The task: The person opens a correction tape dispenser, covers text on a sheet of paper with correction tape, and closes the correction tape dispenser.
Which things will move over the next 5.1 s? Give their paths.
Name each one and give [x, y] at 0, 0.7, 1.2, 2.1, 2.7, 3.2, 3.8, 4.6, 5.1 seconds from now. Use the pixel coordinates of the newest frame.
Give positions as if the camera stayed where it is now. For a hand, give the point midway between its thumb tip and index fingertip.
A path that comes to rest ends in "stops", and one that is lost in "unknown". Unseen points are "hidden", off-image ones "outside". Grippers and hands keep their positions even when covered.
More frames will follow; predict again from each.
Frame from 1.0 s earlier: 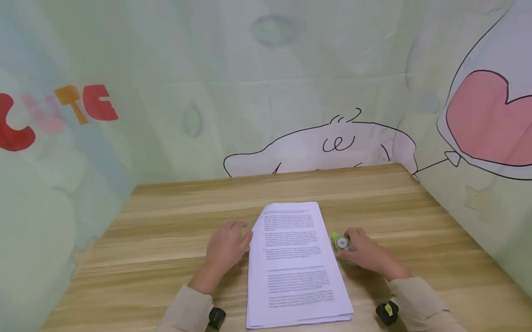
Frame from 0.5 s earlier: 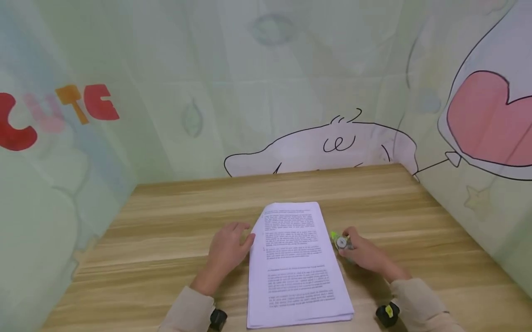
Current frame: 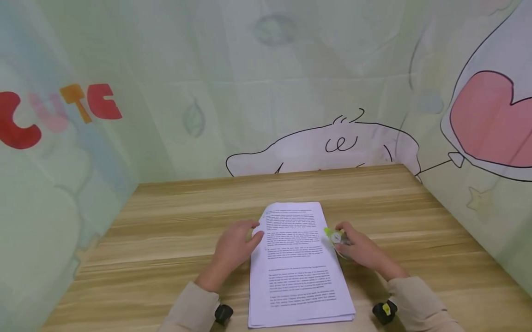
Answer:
green and clear correction tape dispenser: [337, 238] [324, 240] [315, 241] [310, 245] [310, 243] [309, 240] [322, 234] [315, 219] [297, 218]
left hand: [252, 227] [273, 235] [285, 237] [287, 243] [286, 243] [290, 245] [275, 237] [277, 244] [278, 245]
right hand: [324, 236] [312, 239] [302, 240] [295, 248] [296, 242] [295, 240] [308, 230] [304, 217] [286, 215]

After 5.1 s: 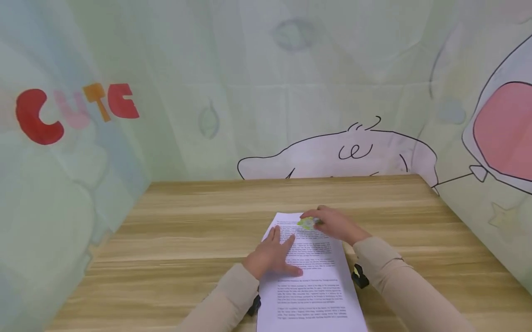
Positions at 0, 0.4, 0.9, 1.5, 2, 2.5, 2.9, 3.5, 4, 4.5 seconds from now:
green and clear correction tape dispenser: [308, 224] [297, 224] stops
right hand: [297, 221] [288, 220] [285, 219] [283, 219] [283, 220] stops

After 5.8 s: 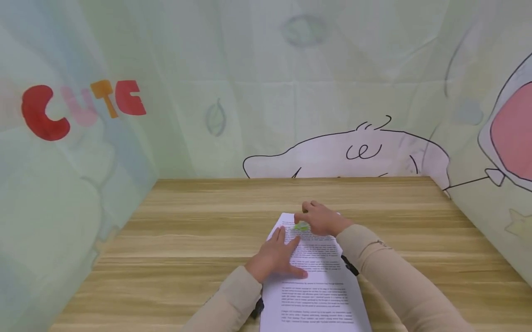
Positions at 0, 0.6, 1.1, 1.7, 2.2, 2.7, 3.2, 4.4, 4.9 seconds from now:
green and clear correction tape dispenser: [303, 226] [303, 225] [304, 226] [306, 226] [308, 225] [311, 225] [312, 226] [320, 226] [323, 226]
right hand: [294, 223] [294, 223] [295, 223] [297, 223] [299, 223] [302, 224] [303, 224] [311, 223] [314, 223]

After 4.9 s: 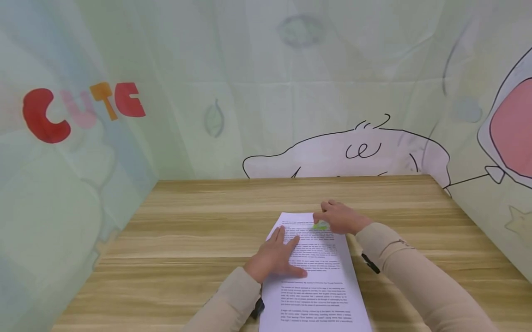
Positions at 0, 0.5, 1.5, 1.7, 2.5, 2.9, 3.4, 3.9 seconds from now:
green and clear correction tape dispenser: [322, 225] [324, 225] [319, 223] [317, 224] [303, 236] [303, 237] [303, 239] [304, 245]
left hand: [292, 253] [292, 253] [291, 259] [290, 265] [290, 269] [291, 270] [291, 269] [291, 279]
right hand: [314, 222] [316, 221] [310, 218] [308, 221] [294, 231] [292, 232] [293, 234] [293, 240]

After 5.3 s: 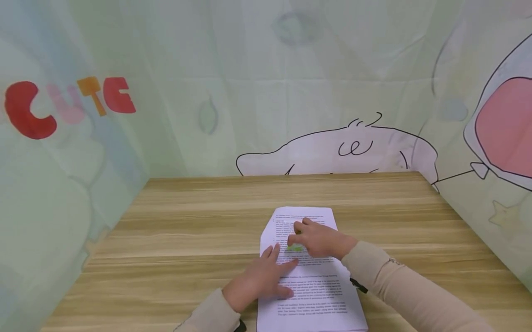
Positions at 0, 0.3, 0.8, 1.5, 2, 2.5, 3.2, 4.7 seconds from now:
green and clear correction tape dispenser: [296, 247] [296, 247] [299, 247] [303, 247] [305, 247] [309, 247] [311, 247] [320, 246]
right hand: [288, 244] [289, 244] [292, 244] [295, 243] [296, 243] [300, 244] [303, 244] [312, 243]

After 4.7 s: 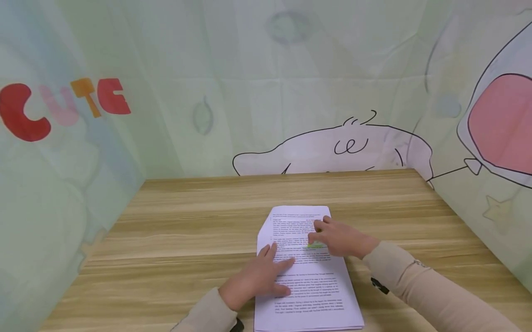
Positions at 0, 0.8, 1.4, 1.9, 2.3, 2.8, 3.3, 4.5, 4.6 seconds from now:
green and clear correction tape dispenser: [317, 244] [321, 244] [324, 244] [325, 244] [326, 244] [339, 240] [335, 245] [306, 272] [306, 272]
right hand: [308, 241] [313, 242] [315, 242] [316, 241] [317, 241] [331, 233] [326, 239] [297, 266] [297, 266]

